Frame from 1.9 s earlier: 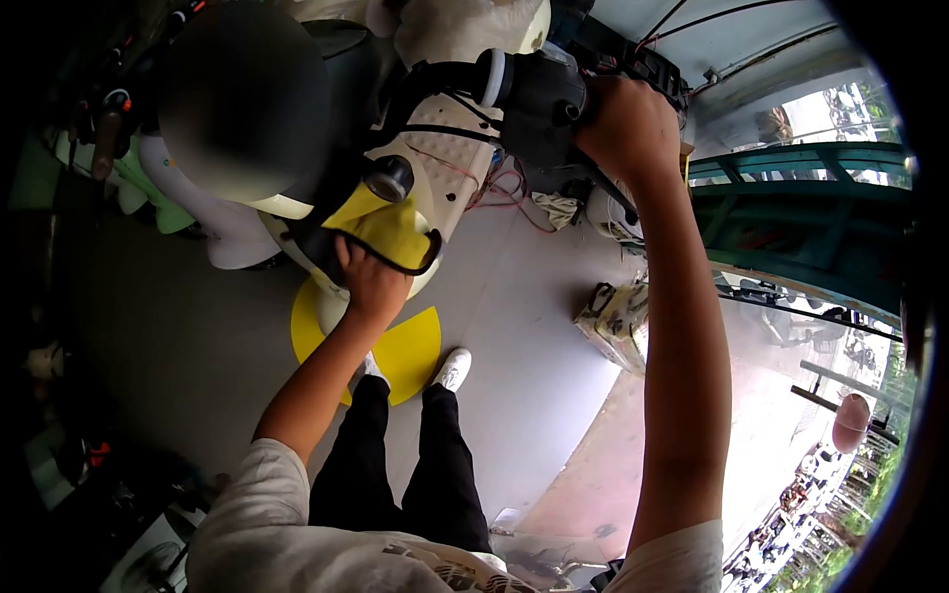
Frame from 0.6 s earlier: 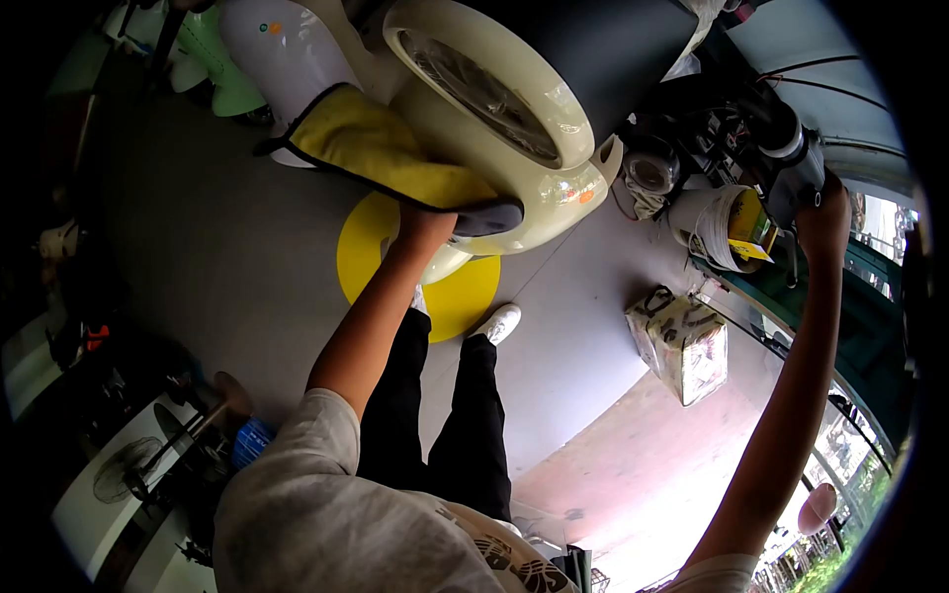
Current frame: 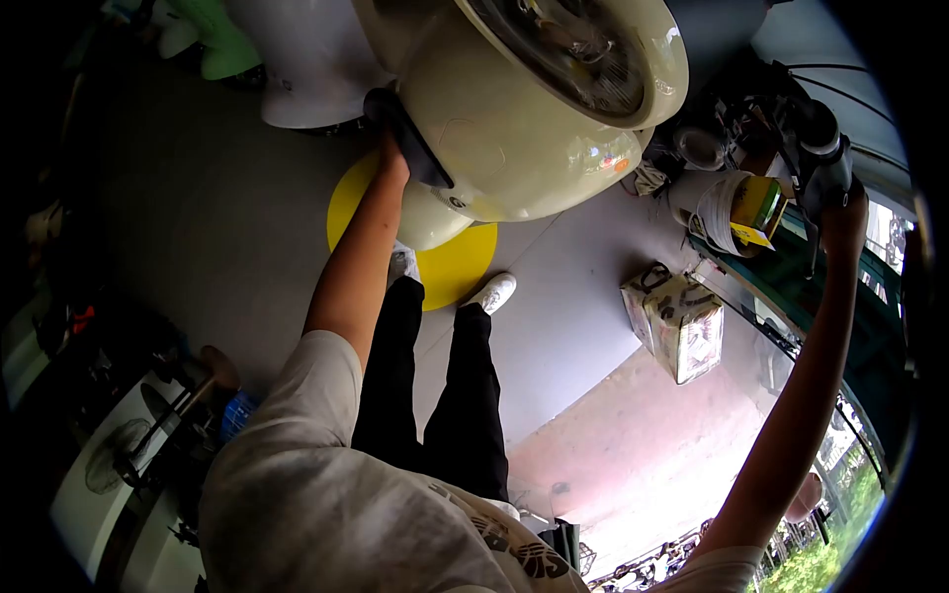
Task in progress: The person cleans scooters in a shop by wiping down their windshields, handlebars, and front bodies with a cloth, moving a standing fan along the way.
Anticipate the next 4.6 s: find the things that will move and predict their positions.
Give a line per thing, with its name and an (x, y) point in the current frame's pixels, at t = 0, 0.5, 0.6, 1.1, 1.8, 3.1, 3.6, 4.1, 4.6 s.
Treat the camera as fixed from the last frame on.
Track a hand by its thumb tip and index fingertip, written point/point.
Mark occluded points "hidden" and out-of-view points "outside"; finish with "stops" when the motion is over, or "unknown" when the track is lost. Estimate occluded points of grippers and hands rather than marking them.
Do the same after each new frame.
yellow and gray cleaning cloth: (408, 139) (502, 227) (526, 227) (466, 213) (409, 213) (440, 121) (390, 90) (438, 103) (486, 125)
left hand: (388, 109)/(408, 105) (491, 178)/(523, 164) (510, 174)/(545, 159) (443, 174)/(468, 159) (431, 228)/(400, 206) (444, 168)/(428, 131) (373, 97)/(395, 88) (454, 71)/(422, 29) (523, 89)/(476, 20)
right hand: (832, 188)/(830, 167) (825, 181)/(828, 167) (823, 181)/(828, 167) (826, 183)/(830, 168) (845, 190)/(849, 180) (828, 188)/(829, 171) (824, 180)/(830, 166) stops

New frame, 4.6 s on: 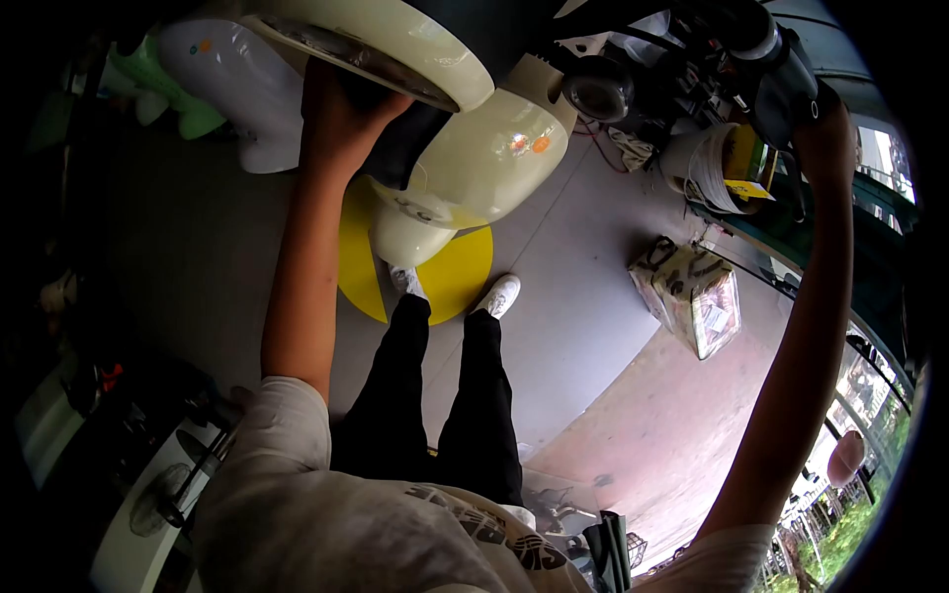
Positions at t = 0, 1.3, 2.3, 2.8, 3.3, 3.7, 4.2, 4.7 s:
yellow and gray cleaning cloth: (397, 142) (465, 135) (360, 177) (388, 220) (386, 239) (392, 235) stops
left hand: (419, 97)/(365, 45) (522, 166)/(405, 94) (332, 134)/(349, 122) (365, 188)/(362, 185) (401, 243)/(367, 228) (430, 237)/(388, 209) (439, 233)/(383, 214) (440, 233)/(383, 212)
right hand: (790, 102)/(794, 81) (805, 141)/(809, 141) (786, 100)/(803, 107) (776, 94)/(803, 112) (786, 93)/(808, 108) (782, 90)/(800, 102) (779, 94)/(797, 111) (828, 127)/(835, 115)

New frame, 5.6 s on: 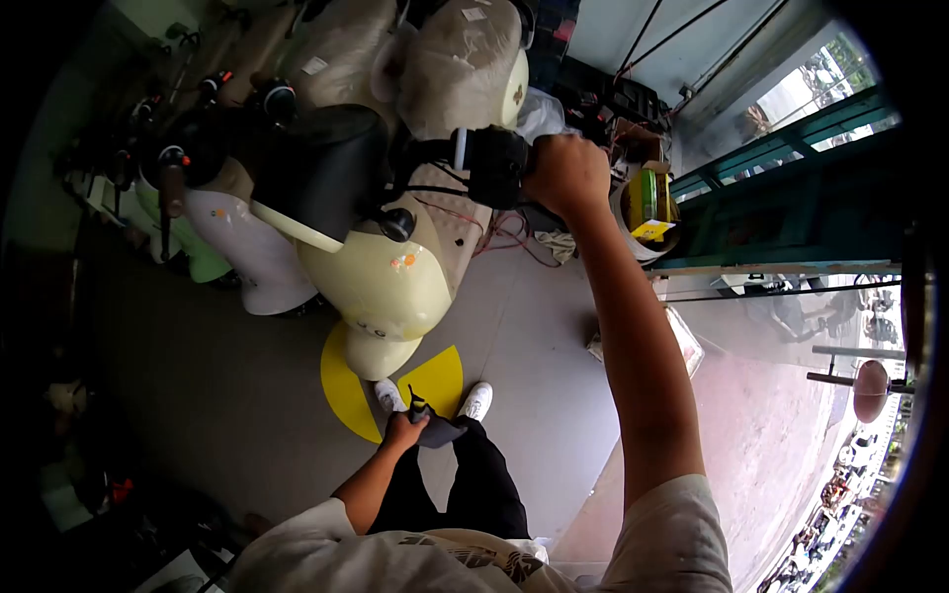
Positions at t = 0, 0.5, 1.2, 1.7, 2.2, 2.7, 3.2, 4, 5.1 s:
yellow and gray cleaning cloth: (432, 424) (415, 413) (570, 329) (679, 212) (657, 87) outside (307, 504) (167, 223) (166, 199)
left hand: (426, 417)/(415, 412) (418, 423)/(412, 401) (580, 318)/(557, 312) (691, 225)/(681, 221) (663, 108)/(657, 107) (598, 17)/(573, 17) (295, 495)/(283, 495) (114, 417)/(121, 409) (156, 446)/(164, 448)
right hand: (539, 168)/(546, 166) (537, 169)/(547, 155) (583, 208)/(580, 159) (699, 241)/(705, 231) (689, 101)/(694, 100) (610, 1)/outside (271, 485)/(265, 464) (141, 138)/(159, 116) (164, 216)/(165, 199)

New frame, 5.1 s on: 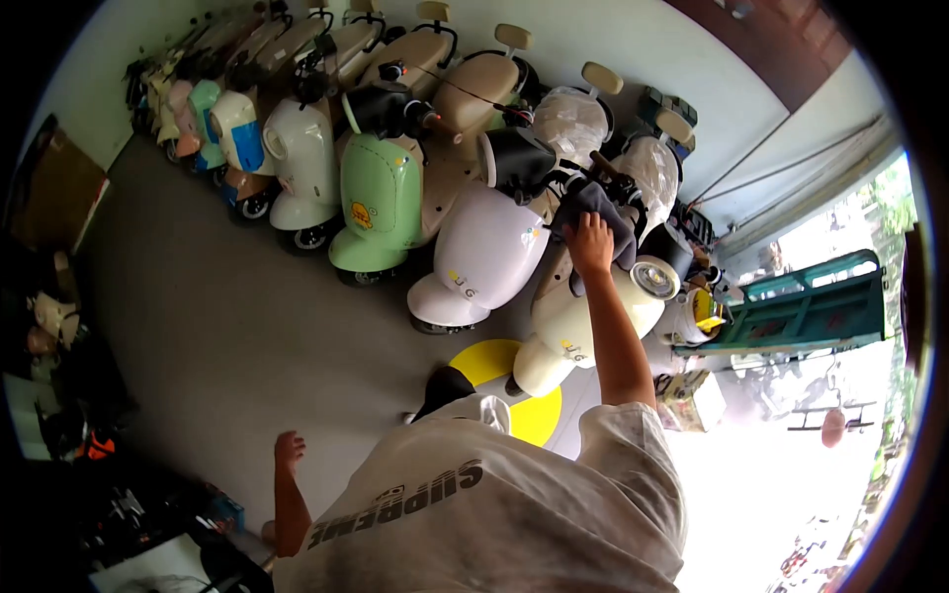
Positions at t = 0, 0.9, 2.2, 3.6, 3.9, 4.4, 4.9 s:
yellow and gray cleaning cloth: (596, 219) (602, 221) (607, 218) (523, 151) (508, 162) (482, 213) (507, 223)
left hand: (292, 431)/(297, 435) (316, 324)/(319, 330) (313, 271)/(311, 279) (287, 368)/(290, 377) (287, 349)/(290, 357) (295, 365)/(295, 372) (282, 328)/(283, 335)
right hand: (572, 225)/(588, 217) (579, 232)/(585, 231) (592, 218)/(602, 206) (474, 143)/(482, 148) (479, 182)/(479, 171) (474, 236)/(471, 232) (479, 212)/(481, 233)

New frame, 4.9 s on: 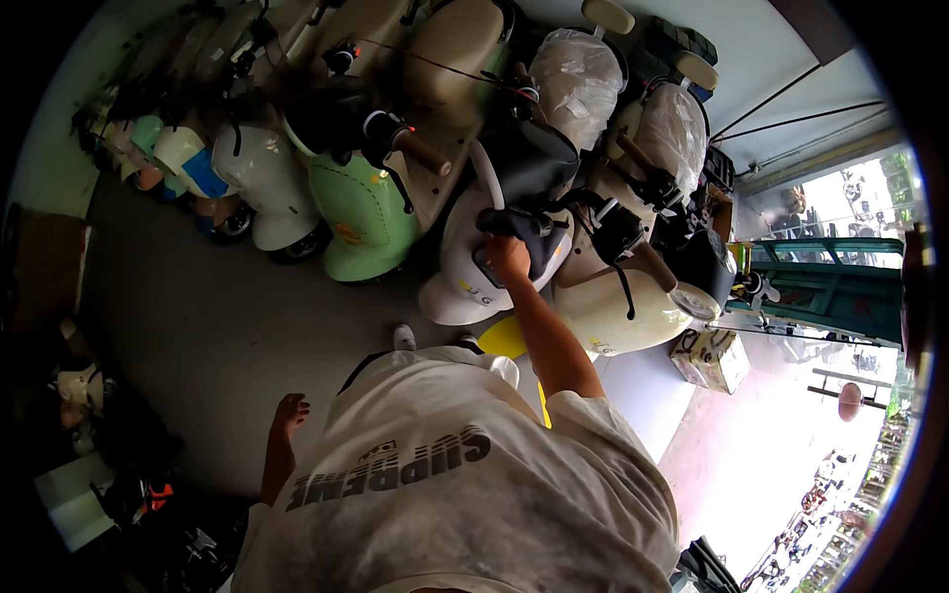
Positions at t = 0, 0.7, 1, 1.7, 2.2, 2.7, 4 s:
yellow and gray cleaning cloth: (522, 240) (518, 245) (437, 256) (271, 414) (232, 468) (288, 513) outside
left hand: (300, 394)/(302, 396) (353, 484)/(359, 485) (360, 513)/(373, 514) (382, 543)/(385, 543) outside outside outside
right hand: (486, 233)/(492, 255) (489, 243)/(506, 257) (422, 279)/(436, 277) (260, 410)/(266, 402) (221, 459)/(233, 455) (275, 512)/(289, 507) outside

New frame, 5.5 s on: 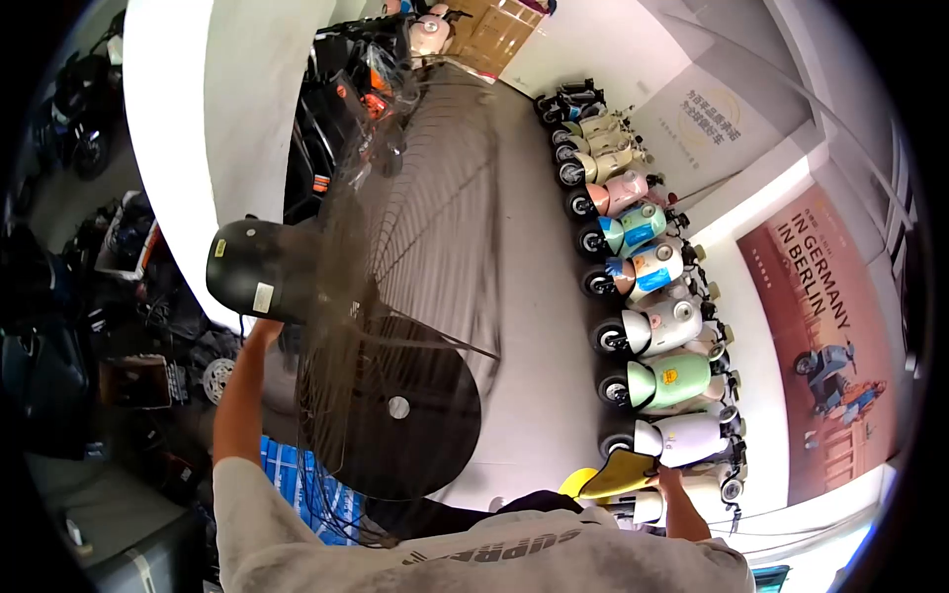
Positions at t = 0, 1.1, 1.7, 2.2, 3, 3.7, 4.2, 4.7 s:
yellow and gray cleaning cloth: (620, 474) (655, 471) (692, 453) (705, 447) (711, 431) (714, 410) (737, 422) (702, 418)
standing fan with wire cage: (378, 296) (477, 246) hidden hidden hidden hidden hidden hidden
left hand: (292, 310)/(288, 294) (537, 401)/(532, 407) (615, 386)/(610, 385) (639, 385)/(635, 385) (667, 366)/(664, 365) (714, 414)/(709, 414) (735, 416)/(734, 418) (705, 418)/(704, 417)
right hand: (658, 464)/(653, 476) (661, 488)/(658, 483) (698, 472)/(699, 465) (709, 461)/(711, 458) (716, 444)/(717, 440) (721, 412)/(716, 411) (715, 414)/(715, 415) (696, 423)/(702, 426)

